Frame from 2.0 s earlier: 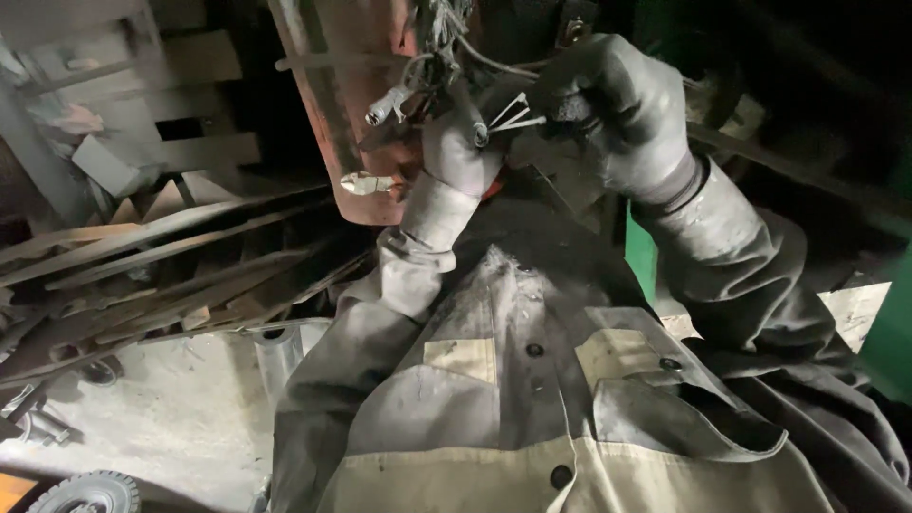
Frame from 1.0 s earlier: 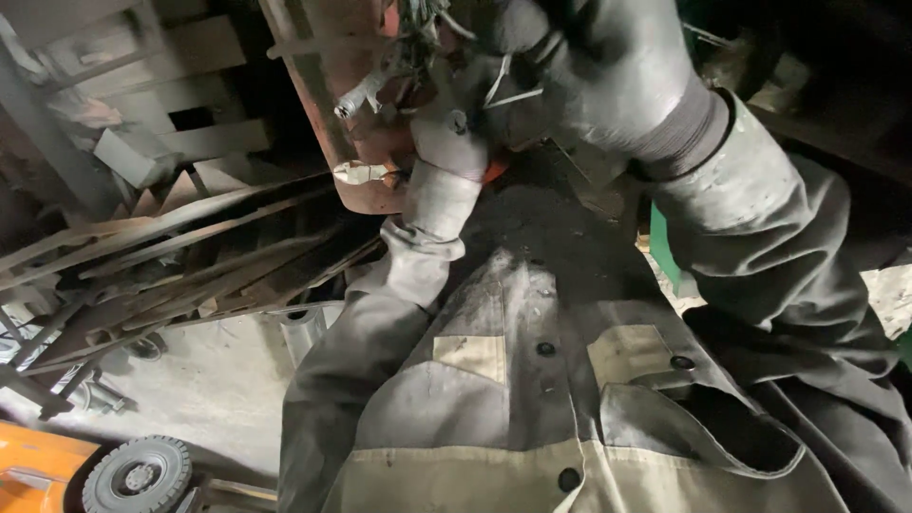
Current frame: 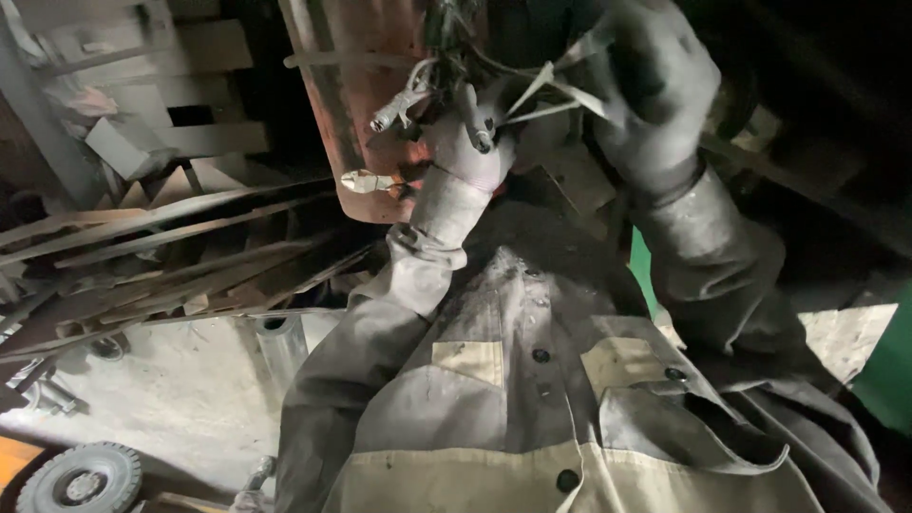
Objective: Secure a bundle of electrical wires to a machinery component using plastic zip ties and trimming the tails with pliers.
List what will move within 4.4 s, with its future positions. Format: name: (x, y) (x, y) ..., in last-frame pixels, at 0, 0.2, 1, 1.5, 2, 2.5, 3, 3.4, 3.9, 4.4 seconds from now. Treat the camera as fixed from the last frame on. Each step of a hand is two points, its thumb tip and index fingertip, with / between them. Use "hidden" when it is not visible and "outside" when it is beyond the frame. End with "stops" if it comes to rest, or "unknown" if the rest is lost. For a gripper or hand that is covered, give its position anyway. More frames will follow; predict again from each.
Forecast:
bunch of white zip ties: (533, 111) (528, 118) (526, 120) (518, 133) (513, 136) (513, 133) (474, 156) (456, 156) (463, 144) (467, 138)
white zip tie pair: (570, 83) (560, 87) (591, 113) (525, 67) (546, 60) (524, 78) outside stops
left hand: (507, 136)/(501, 90) (516, 133)/(499, 82) (470, 136)/(465, 95) (485, 135)/(478, 95) (491, 145)/(481, 102) (469, 154)/(475, 110) (481, 134)/(476, 106) (465, 149)/(468, 122) (507, 147)/(524, 163) (449, 110)/(488, 148)
right hand: (630, 46)/(602, 30) (602, 98)/(588, 26) (590, 84)/(597, 97) (546, 84)/(536, 74) (529, 119)/(528, 107) (540, 139)/(539, 145) (593, 93)/(602, 58) (504, 105)/(511, 61) (559, 82)/(580, 57) (507, 183)/(520, 126)

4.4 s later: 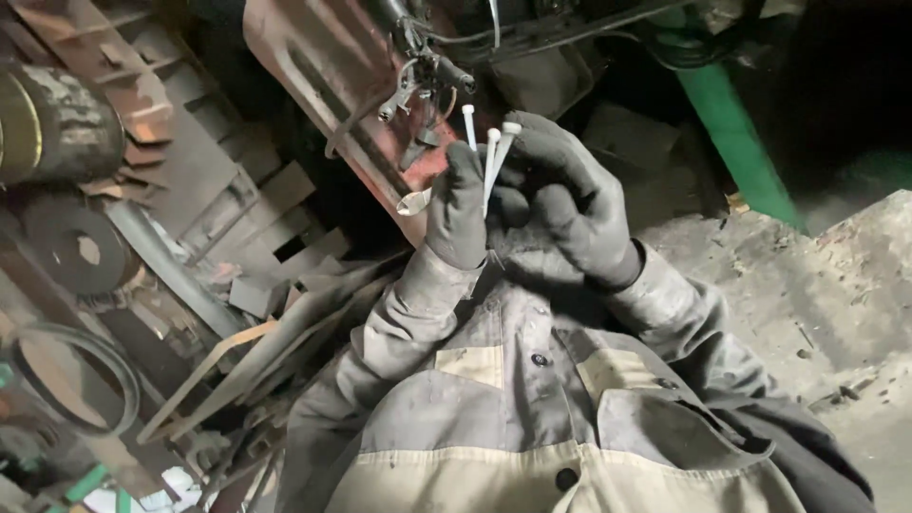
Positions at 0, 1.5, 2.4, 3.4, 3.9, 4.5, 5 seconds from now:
bunch of white zip ties: (487, 164) (451, 172) (449, 117) (428, 104) (421, 107) (420, 101) (423, 88)
white zip tie pair: hidden (492, 171) (460, 100) hidden hidden (470, 102) (490, 125)
left hand: (461, 153)/(509, 160) (502, 165)/(503, 152) (459, 120)/(430, 89) (444, 107)/(451, 99) (451, 97)/(441, 85) (450, 96)/(437, 82) (453, 94)/(449, 85)
right hand: (525, 189)/(512, 140) (505, 197)/(496, 179) (473, 122)/(467, 113) (476, 119)/(470, 108) (473, 112)/(466, 101) (504, 131)/(491, 114) (500, 150)/(493, 133)

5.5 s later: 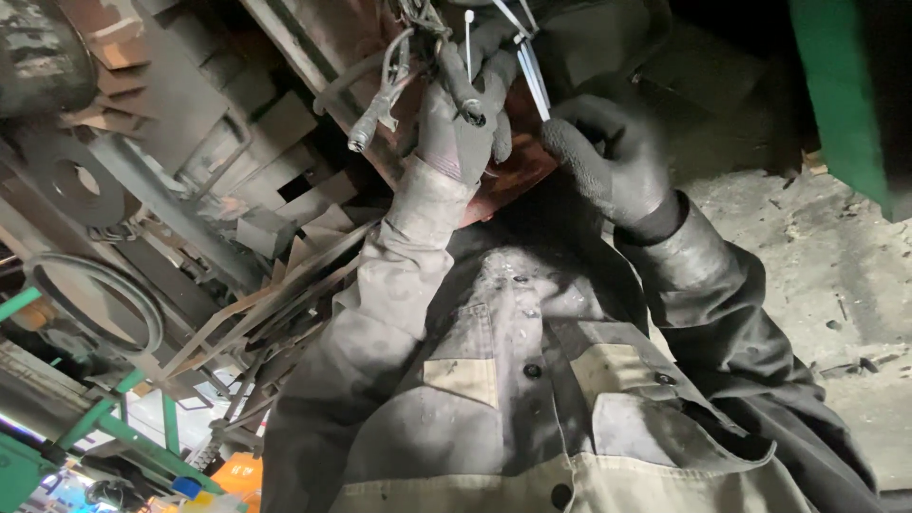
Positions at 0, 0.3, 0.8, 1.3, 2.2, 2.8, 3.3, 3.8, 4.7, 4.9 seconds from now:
bunch of white zip ties: (469, 47) (470, 48) (469, 55) (474, 52) (481, 52) (477, 56) (484, 50) (499, 70) stops
white zip tie pair: (516, 14) (516, 14) (516, 14) (516, 14) (516, 14) (516, 14) (516, 14) (521, 73) outside (548, 21)
white zip tie pair: (534, 83) (538, 84) (536, 90) (534, 88) (526, 98) (525, 91) (505, 90) (477, 152) stops
left hand: (492, 69)/(499, 52) (448, 66)/(482, 85) (501, 70)/(498, 65) (494, 70)/(501, 81) (477, 83)/(488, 99) (487, 80)/(500, 94) (496, 79)/(505, 63) (485, 87)/(514, 84) (491, 92)/(505, 89) (481, 90)/(492, 97)
right hand: (554, 128)/(548, 124) (558, 132)/(553, 122) (557, 134)/(555, 125) (558, 129)/(556, 120) (562, 134)/(558, 125) (573, 112)/(564, 107) (546, 102)/(545, 99) (606, 16)/outside outside outside

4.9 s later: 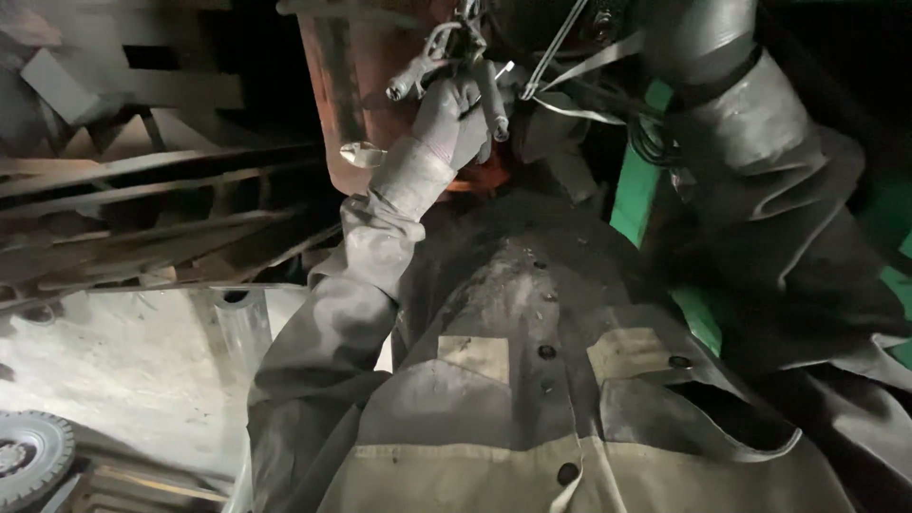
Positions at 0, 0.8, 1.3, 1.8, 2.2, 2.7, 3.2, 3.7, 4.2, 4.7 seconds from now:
bunch of white zip ties: (503, 73) (511, 100) (517, 119) (505, 141) (509, 140) (491, 153) (502, 116) (499, 125) (399, 143) (395, 154)
white zip tie pair: (570, 57) (563, 122) (544, 106) (558, 132) (532, 143) (519, 146) (526, 119) (545, 48) (583, 55) (571, 65)
white zip tie pair: (567, 110) (547, 109) (535, 109) (538, 140) (520, 156) (509, 160) (516, 133) (535, 116) (561, 124) (549, 98)
left hand: (479, 80)/(486, 91) (507, 121)/(503, 116) (508, 109)/(481, 51) (508, 111)/(478, 60) (493, 108)/(504, 83) (479, 107)/(493, 81) (490, 109)/(483, 73) (477, 114)/(483, 76) (478, 114)/(503, 81) (485, 140)/(495, 99)
right hand: (595, 52)/(584, 32) (577, 87)/(599, 33) (557, 144)/(590, 110) (559, 209)/(574, 196) (532, 235)/(537, 218) (516, 239)/(530, 231) (531, 208)/(550, 203) (528, 159)/(564, 21) (547, 119)/(543, 110) (545, 121)/(559, 66)

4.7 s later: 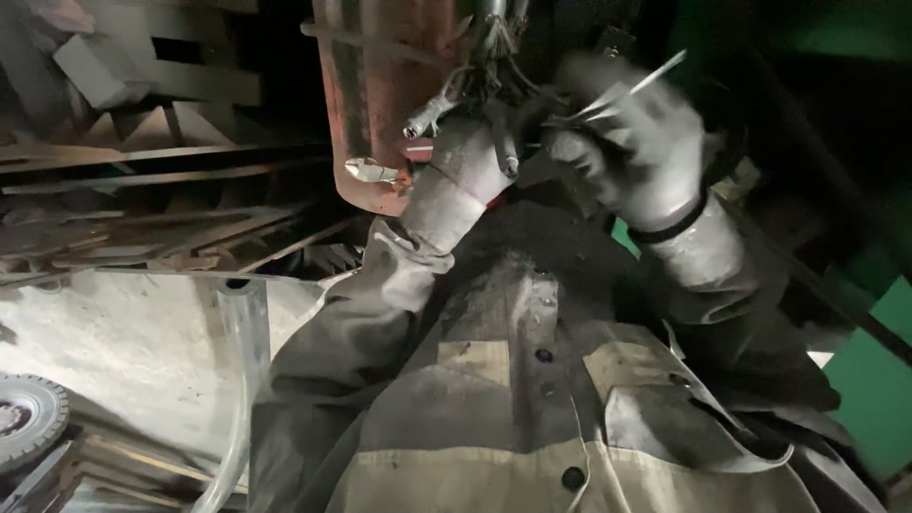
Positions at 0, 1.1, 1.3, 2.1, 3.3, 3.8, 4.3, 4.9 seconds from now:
orange-handled cutting pliers: (386, 174) (642, 175) (706, 159) (627, 116) (564, 124) (569, 142) (551, 132) (557, 127)
bunch of white zip ties: (422, 150) (468, 178) (546, 123) (548, 48) (500, 170) (507, 176) stops
white zip tie pair: (624, 91) (610, 11) (610, 11) outside (511, 96) (519, 100) (515, 102) (511, 105)
white zip tie pair: (587, 117) (593, 25) (593, 25) (511, 20) (516, 102) (523, 104) (520, 109) (516, 112)
left hand: (514, 148)/(531, 108) (481, 170)/(485, 136) (552, 119)/(535, 45) (581, 39)/(590, 39) (494, 158)/(514, 141) (511, 163)/(521, 153) (499, 167)/(514, 146) (495, 169)/(512, 148)
right hand: (582, 140)/(610, 89) (541, 200)/(548, 151) (564, 201)/(563, 157) (565, 170)/(550, 163) (551, 168)/(539, 154) (556, 179)/(556, 164) (546, 178)/(536, 161) (558, 169)/(543, 154)

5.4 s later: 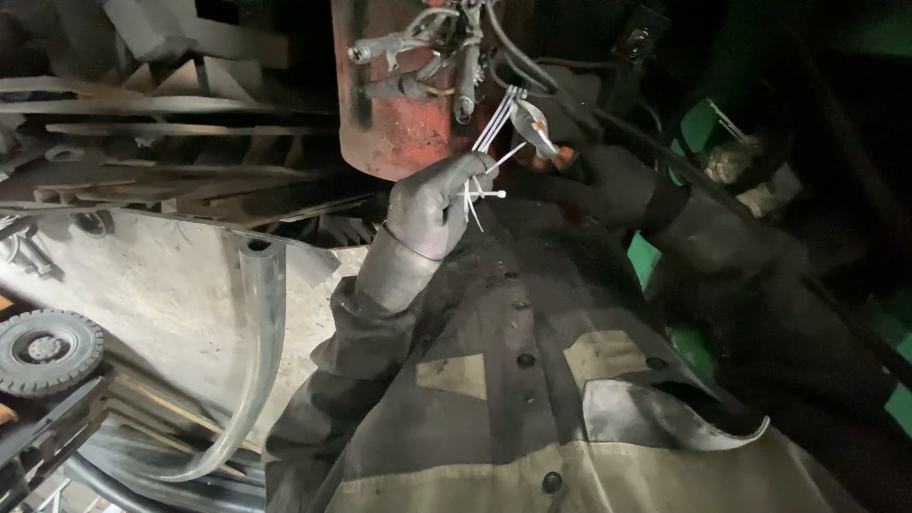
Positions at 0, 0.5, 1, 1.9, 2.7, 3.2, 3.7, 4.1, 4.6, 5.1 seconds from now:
orange-handled cutting pliers: (546, 145) (550, 147) (552, 152) (580, 182) (462, 151) (589, 52) hidden hidden hidden hidden
bunch of white zip ties: (484, 194) (483, 196) (487, 200) (360, 246) (429, 215) (649, 117) hidden hidden hidden hidden
white zip tie pair: (490, 121) (492, 128) (494, 133) (368, 214) hidden hidden hidden hidden hidden hidden
white zip tie pair: (500, 127) (503, 133) (506, 145) (356, 227) hidden hidden hidden hidden hidden hidden
left hand: (471, 183)/(488, 164) (467, 182)/(488, 163) (474, 192)/(490, 173) (366, 250)/(365, 237) (447, 186)/(490, 197) (658, 135)/(653, 144) (581, 175)/(583, 163) (578, 175)/(579, 162) (528, 181)/(531, 169) (534, 182)/(536, 168)
right hand: (547, 186)/(542, 167) (547, 184)/(547, 176) (552, 192)/(539, 175) (569, 211)/(571, 179) (497, 177)/(487, 129) (649, 182)/(659, 171) (760, 98)/(770, 95) (771, 108)/(775, 107) (785, 179)/(782, 179) (788, 202)/(779, 203)

